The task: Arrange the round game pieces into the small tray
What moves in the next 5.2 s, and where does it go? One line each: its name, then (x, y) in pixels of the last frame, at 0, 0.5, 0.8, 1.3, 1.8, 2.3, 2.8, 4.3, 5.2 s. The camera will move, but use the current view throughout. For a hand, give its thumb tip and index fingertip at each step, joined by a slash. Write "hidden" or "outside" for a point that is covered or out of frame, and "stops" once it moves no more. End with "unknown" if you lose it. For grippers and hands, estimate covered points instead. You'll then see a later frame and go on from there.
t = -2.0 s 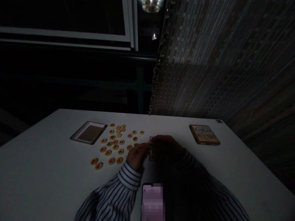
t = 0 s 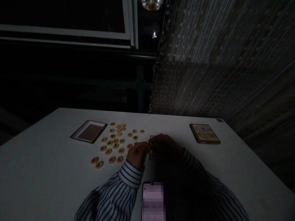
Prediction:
left hand: (146, 144)/(148, 144) (146, 144)/(148, 143) (146, 144)/(147, 143) (147, 149)/(148, 145) (148, 151)/(149, 146) stops
right hand: (150, 148)/(149, 144) (150, 147)/(149, 142) (154, 144)/(154, 140) (154, 152)/(156, 148) (153, 150)/(156, 148) (153, 152)/(155, 148) (153, 153)/(155, 148) (157, 147)/(158, 143) (159, 137)/(156, 134)

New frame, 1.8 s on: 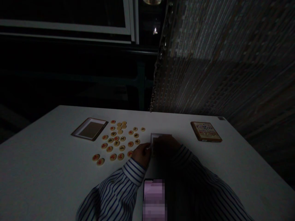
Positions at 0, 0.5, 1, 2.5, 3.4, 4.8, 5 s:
left hand: (149, 149)/(150, 144) (148, 150)/(150, 144) (149, 150)/(151, 144) (149, 149)/(150, 144) (150, 150)/(151, 147) (122, 149)/(120, 145) (123, 149)/(121, 146)
right hand: (154, 147)/(157, 146) (154, 149)/(156, 145) (154, 150)/(156, 145) (158, 145)/(159, 141) (160, 134)/(157, 131) (133, 144)/(132, 142) (130, 145)/(130, 144)

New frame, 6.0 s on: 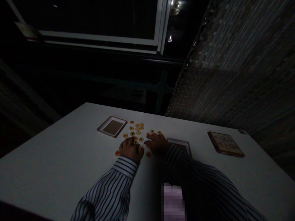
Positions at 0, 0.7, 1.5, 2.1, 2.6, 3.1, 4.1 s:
round wooden chess piece: (141, 147) (141, 145) (152, 147) (165, 149) (171, 146) (172, 147) (172, 148)
left hand: (142, 148)/(139, 146) (142, 146)/(140, 142) (154, 149)/(152, 143) (166, 151)/(165, 147) (172, 149)/(170, 144) (172, 150)/(171, 145) (171, 151)/(172, 148)
right hand: (148, 147)/(145, 144) (152, 146)/(148, 142) (167, 144)/(159, 137) (177, 146)/(171, 140) (180, 149)/(176, 145) unknown

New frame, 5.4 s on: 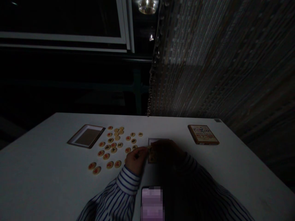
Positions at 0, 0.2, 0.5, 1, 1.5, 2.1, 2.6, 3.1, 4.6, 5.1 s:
right hand: (154, 148)/(151, 147) (154, 149)/(150, 146) (154, 148)/(151, 146) (153, 149)/(150, 148) (150, 154)/(148, 150) (156, 152)/(155, 147) (157, 152)/(160, 151) (156, 153)/(159, 152) unknown

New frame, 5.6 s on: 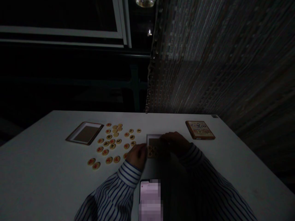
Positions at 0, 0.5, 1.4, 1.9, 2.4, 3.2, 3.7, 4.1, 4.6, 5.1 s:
round wooden chess piece: (139, 131) (139, 131) (139, 131) (139, 131) (139, 130) (139, 128) (144, 124) (152, 128) (157, 129) (158, 129)
left hand: (145, 148)/(146, 145) (143, 147)/(145, 144) (130, 139)/(130, 135) (135, 129)/(134, 125) (140, 133)/(140, 128) (139, 129)/(140, 127) (145, 126)/(145, 123) (152, 130)/(153, 125) (157, 133)/(157, 128) (157, 132)/(159, 128)
right hand: (163, 144)/(161, 141) (166, 142)/(163, 141) (165, 140)/(162, 139) (158, 129)/(155, 128) (156, 128)/(154, 127) (155, 130)/(153, 128) (156, 128)/(154, 126) (162, 130)/(159, 127) stops

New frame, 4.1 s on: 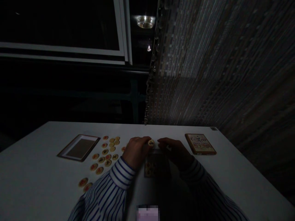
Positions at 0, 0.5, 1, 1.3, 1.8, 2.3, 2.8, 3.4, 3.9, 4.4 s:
round wooden chess piece: (151, 143) (156, 145) (157, 145) stops
left hand: (151, 145)/(152, 140) (156, 149)/(156, 143) (156, 149)/(157, 144) (154, 145)/(158, 144) (154, 145)/(157, 147) (153, 144)/(155, 146) (154, 144)/(155, 146) stops

